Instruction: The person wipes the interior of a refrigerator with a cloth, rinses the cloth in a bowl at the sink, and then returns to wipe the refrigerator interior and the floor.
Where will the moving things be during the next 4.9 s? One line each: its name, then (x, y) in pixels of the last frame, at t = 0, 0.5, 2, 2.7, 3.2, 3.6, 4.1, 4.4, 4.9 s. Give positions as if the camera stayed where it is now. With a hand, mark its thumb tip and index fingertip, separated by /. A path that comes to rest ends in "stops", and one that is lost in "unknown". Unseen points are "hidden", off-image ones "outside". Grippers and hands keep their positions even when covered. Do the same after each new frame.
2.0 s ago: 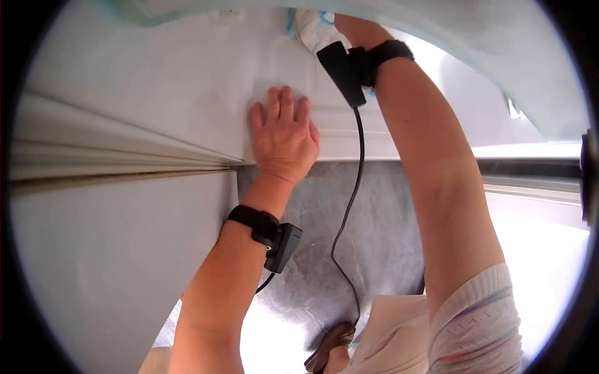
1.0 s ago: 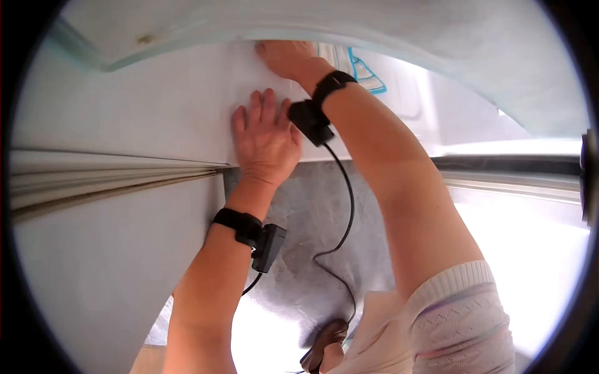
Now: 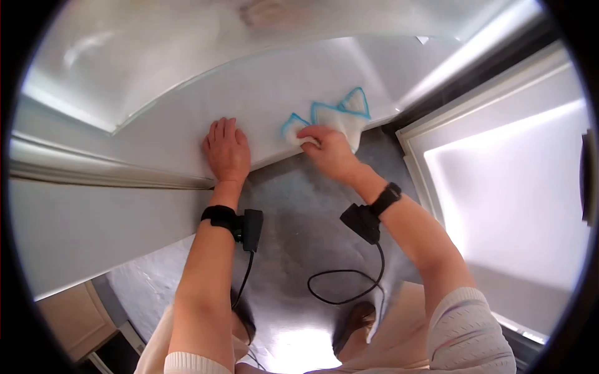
white cloth with blue trim: (334, 122) (290, 139) (236, 70) (234, 75) (292, 97) (228, 74) (236, 66) (242, 66) (241, 66)
left hand: (238, 129)/(233, 117) (281, 95)/(280, 99) (257, 60)/(258, 58) (271, 69)/(271, 66) (326, 120)/(329, 113) (242, 71)/(238, 68) (256, 57)/(252, 55) (265, 62)/(262, 61) (266, 65)/(265, 65)
right hand: (306, 145)/(297, 133) (327, 88)/(314, 85) (352, 98)/(351, 90) stops

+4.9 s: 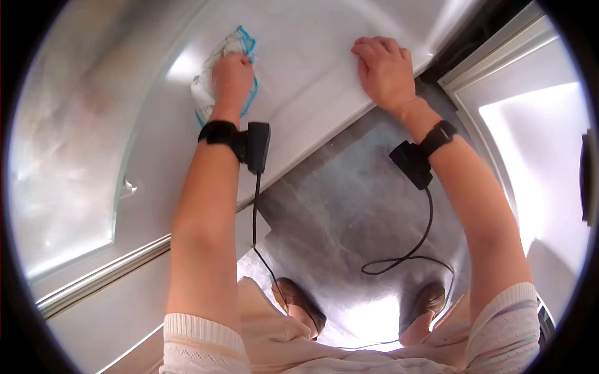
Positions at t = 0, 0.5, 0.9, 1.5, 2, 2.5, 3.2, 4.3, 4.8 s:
white cloth with blue trim: (222, 75) (229, 82) (229, 75) (220, 103) (226, 91) (195, 76) (187, 52) (180, 75) (182, 81)
left hand: (248, 60)/(248, 60) (275, 67)/(272, 64) (281, 57)/(257, 42) (206, 79)/(197, 78) (214, 74)/(205, 70) (161, 46)/(151, 51) (211, 7)/outside (191, 39)/(173, 29) (169, 48)/(140, 45)
right hand: (362, 59)/(357, 48) (363, 58)/(357, 48) (365, 58)/(359, 48) (368, 62)/(364, 55) stops

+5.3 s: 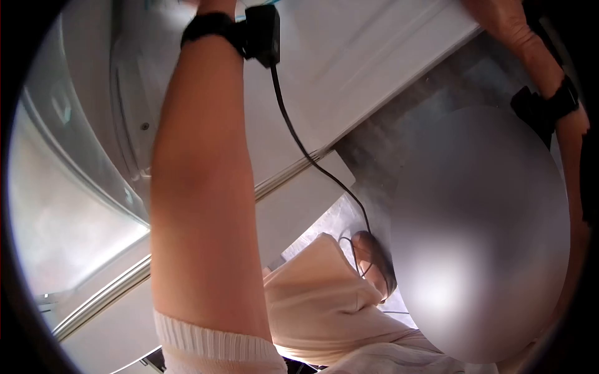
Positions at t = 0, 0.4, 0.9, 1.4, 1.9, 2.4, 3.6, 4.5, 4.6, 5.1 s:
white cloth with blue trim: (240, 9) (222, 30) (239, 35) (315, 65) (308, 32) (313, 21) (301, 21) (295, 20) stops
left hand: outside (207, 3)/(164, 21) (256, 9)/(212, 29) (323, 53)/(321, 58) (259, 31)/(259, 33) (265, 20)/(252, 17) (215, 3)/outside (207, 3)/outside (197, 1)/outside (237, 5)/(237, 2)

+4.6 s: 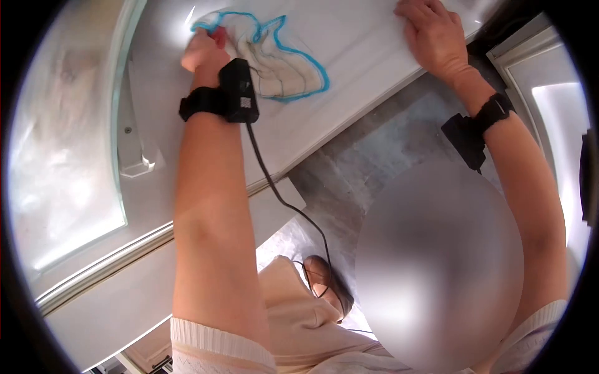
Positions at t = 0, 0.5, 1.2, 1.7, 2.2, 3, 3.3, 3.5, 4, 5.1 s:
white cloth with blue trim: (267, 58) (268, 59) (272, 58) (274, 57) (272, 59) (272, 58) (270, 57) (272, 58) (280, 59) (281, 58)
left hand: (191, 26)/(209, 22) (222, 38)/(222, 35) (227, 46)/(223, 38) (241, 51)/(230, 39) (228, 46)/(224, 42) (240, 50)/(234, 42) (230, 36)/(229, 30) (242, 51)/(238, 42) (235, 31)/(237, 33) (240, 35)/(235, 36)

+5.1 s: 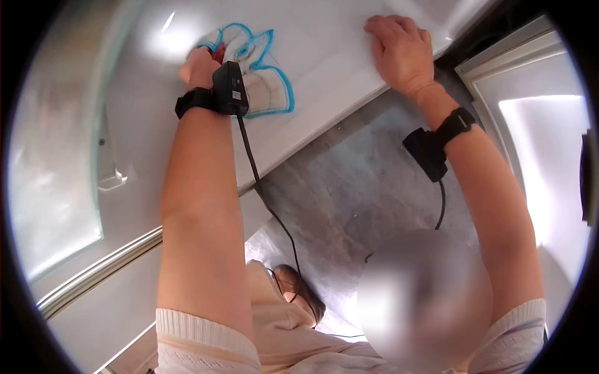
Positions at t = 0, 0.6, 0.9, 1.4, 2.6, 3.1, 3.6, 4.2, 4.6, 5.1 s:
white cloth with blue trim: (250, 71) (254, 70) (256, 82) (270, 68) (253, 84) (251, 87) (254, 94) (257, 88) stops
left hand: (212, 46)/(208, 47) (209, 49)/(212, 54) (224, 61)/(221, 67) (277, 25)/(267, 12) (251, 48)/(240, 32) (252, 57)/(240, 42) (228, 47)/(228, 48) (237, 33)/(234, 43) stops

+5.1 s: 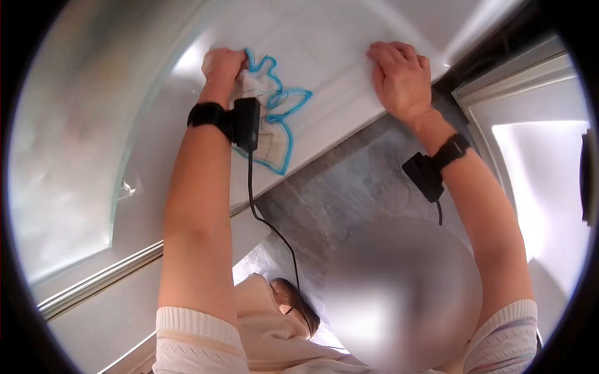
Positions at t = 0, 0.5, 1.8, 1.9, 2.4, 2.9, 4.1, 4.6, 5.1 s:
white cloth with blue trim: (264, 108) (263, 109) (260, 112) (260, 105) (260, 103) (254, 82) (220, 119) (296, 123) (309, 109)
left hand: (241, 54)/(238, 61) (236, 60)/(232, 65) (254, 64)/(252, 67) (251, 57)/(249, 61) (258, 58)/(255, 59) (278, 53)/(263, 37) (237, 89)/(223, 86) (356, 105)/(343, 79) (363, 94)/(359, 74)
right hand: (380, 64)/(373, 54) (381, 64)/(374, 53) (379, 64)/(372, 52) (380, 65)/(373, 53) (380, 63)/(373, 52) (382, 64)/(372, 52) (379, 62)/(372, 51) (382, 64)/(373, 52) (444, 163)/(433, 156)

